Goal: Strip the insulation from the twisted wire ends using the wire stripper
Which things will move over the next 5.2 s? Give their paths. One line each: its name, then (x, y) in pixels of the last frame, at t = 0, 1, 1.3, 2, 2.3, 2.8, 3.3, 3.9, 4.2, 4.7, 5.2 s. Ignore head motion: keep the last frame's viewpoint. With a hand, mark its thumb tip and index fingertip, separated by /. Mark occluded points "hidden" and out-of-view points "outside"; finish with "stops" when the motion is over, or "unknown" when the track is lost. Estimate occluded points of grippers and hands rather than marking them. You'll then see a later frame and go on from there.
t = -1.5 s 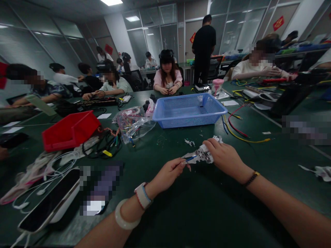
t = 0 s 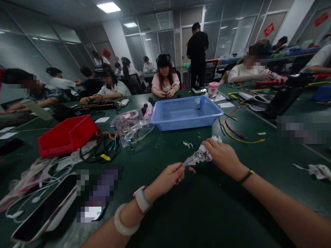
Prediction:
wire stripper with tissue-wrapped handles: (201, 155) (199, 156) (195, 157) (195, 158) (199, 158) (203, 156) (203, 157) (203, 157) (204, 155) (205, 157) (206, 154)
blue wire with twisted copper end: (184, 165) (189, 168) (188, 169) (190, 169) (192, 169) (189, 167) (192, 166) (189, 167) (191, 166) (192, 168) (191, 163)
left hand: (187, 166)/(192, 171) (192, 176)/(196, 174) (192, 177)/(195, 175) (194, 179)/(198, 177) (193, 177)/(198, 179) (189, 171)/(194, 176) (189, 170)/(194, 177) (189, 170)/(193, 176) (188, 170)/(192, 177) (188, 169)/(192, 177) (188, 169)/(192, 173)
right hand: (211, 149)/(204, 145) (211, 155)/(199, 138) (208, 160)/(195, 142) (204, 154)/(199, 150) (207, 150)/(203, 149) (212, 149)/(204, 144) (213, 151)/(200, 143) (211, 149)/(205, 146) (213, 150)/(202, 142) (210, 149)/(206, 146) (212, 149)/(206, 140)

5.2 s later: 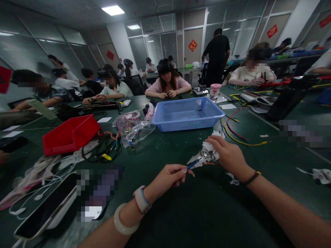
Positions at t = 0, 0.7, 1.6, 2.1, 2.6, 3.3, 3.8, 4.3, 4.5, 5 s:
wire stripper with tissue-wrapped handles: (206, 156) (204, 150) (197, 155) (199, 155) (200, 155) (215, 108) (225, 104) (249, 148) (261, 170) (257, 157)
blue wire with twisted copper end: (191, 165) (188, 164) (188, 167) (187, 167) (189, 165) (187, 158) (188, 159) (187, 157) (188, 157) (189, 160)
small white tissue scrap: (233, 180) (233, 180) (233, 180) (233, 180) (233, 180) (233, 180) (233, 180) (233, 180) (233, 180) (226, 159)
left hand: (188, 170)/(192, 174) (187, 167)/(194, 169) (191, 173)/(195, 173) (188, 170)/(194, 172) (190, 170)/(195, 173) (186, 166)/(191, 168) stops
right hand: (213, 151)/(207, 141) (214, 152)/(206, 141) (209, 156)/(197, 142) (209, 156)/(199, 141) (210, 155)/(201, 147) (225, 110)/(222, 109) (229, 101)/(229, 101) (265, 145)/(246, 136) (285, 170)/(258, 156) (277, 156)/(264, 154)

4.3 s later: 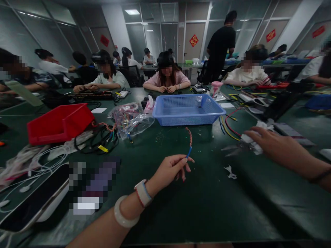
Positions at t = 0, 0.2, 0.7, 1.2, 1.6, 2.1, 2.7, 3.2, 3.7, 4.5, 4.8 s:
wire stripper with tissue-wrapped handles: (247, 145) (257, 166) (255, 153) (227, 101) (233, 97) (207, 139) (202, 147) (203, 148) (207, 153) (206, 159) (203, 160)
blue wire with twisted copper end: (189, 152) (190, 151) (191, 154) (190, 152) (192, 155) (191, 155) (184, 154) (183, 154) (184, 150) (184, 148) (182, 147)
small white tissue scrap: (230, 172) (230, 172) (227, 155) (205, 100) hidden hidden hidden hidden hidden hidden hidden
left hand: (189, 160)/(193, 161) (189, 160)/(194, 160) (191, 161)/(194, 162) (189, 160)/(193, 162) (190, 162)/(194, 164) (193, 165)/(194, 166) (188, 162)/(185, 163) (187, 161)/(181, 160) (185, 157)/(189, 158) (180, 153)/(186, 157) (179, 151)/(185, 158)
right hand: (264, 143)/(246, 133) (279, 166)/(255, 153) (274, 153)/(260, 151) (237, 99)/(235, 99) (241, 96)/(239, 95) (213, 141)/(206, 131) (212, 149)/(204, 140) (214, 149)/(205, 142) (210, 153)/(206, 157) (210, 177)/(213, 177) (209, 176)/(215, 177)

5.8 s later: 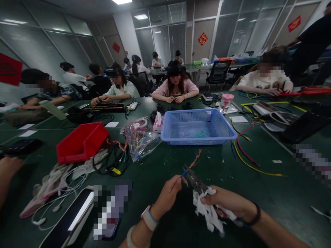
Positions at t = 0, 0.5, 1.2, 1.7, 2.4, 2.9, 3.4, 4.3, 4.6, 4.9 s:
wire stripper with tissue-wrapped handles: (200, 188) (201, 192) (210, 194) (231, 183) (209, 175) (211, 179) stops
blue wire with twisted copper end: (185, 173) (185, 175) (194, 169) (194, 170) (198, 181) stops
left hand: (181, 178)/(186, 185) (183, 179)/(187, 184) (190, 174)/(193, 176) (190, 177)/(194, 178) (193, 183)/(196, 187) (194, 184)/(197, 187) (195, 187)/(198, 188) stops
right hand: (201, 203)/(204, 208) (207, 209)/(205, 221) (212, 209)/(208, 208) (233, 197)/(223, 188) (217, 179)/(211, 162) (219, 179)/(211, 166) (222, 178)/(213, 168) (219, 178)/(214, 169) (218, 179)/(213, 170) (220, 176)/(213, 169)

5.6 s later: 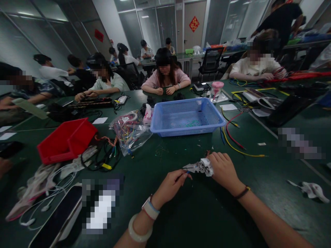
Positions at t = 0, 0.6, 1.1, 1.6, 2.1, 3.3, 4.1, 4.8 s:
wire stripper with tissue-wrapped handles: (202, 167) (203, 168) (203, 166) (198, 167) (196, 166) (201, 165) (206, 164) (212, 128)
blue wire with twisted copper end: (186, 171) (192, 180) (192, 177) (191, 179) (191, 178) (193, 179) (193, 177) (193, 175)
left hand: (187, 174)/(192, 177) (192, 183)/(197, 185) (193, 183)/(196, 187) (196, 185)/(196, 185) (195, 184)/(194, 186) stops
right hand: (209, 162)/(208, 161) (211, 162)/(203, 156) (214, 163)/(200, 151) (208, 166)/(198, 152) (205, 166)/(196, 157) (211, 165)/(200, 154) (215, 157)/(210, 154) (205, 136)/(204, 133)

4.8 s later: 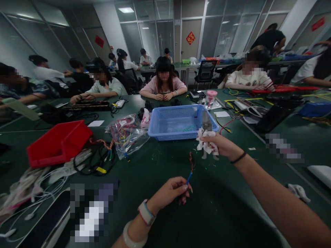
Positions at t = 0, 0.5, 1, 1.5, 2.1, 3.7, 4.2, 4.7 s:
wire stripper with tissue-wrapped handles: (207, 132) (200, 140) (201, 148) (200, 160) (194, 166) (201, 178) hidden hidden
blue wire with twisted copper end: (189, 178) (177, 173) (177, 169) (177, 169) (178, 170) (185, 171) (176, 164) (178, 165)
left hand: (190, 187)/(190, 191) (176, 181)/(177, 183) (177, 176)/(181, 182) (180, 174)/(184, 180) (181, 173)/(183, 177) (182, 177)/(187, 175) (175, 170)/(178, 170) (175, 171)/(179, 172)
right hand: (200, 140)/(199, 137) (199, 141)/(193, 140) (204, 154)/(198, 143) (216, 165)/(203, 150) (206, 169)/(197, 162) (201, 188)/(205, 190) unknown

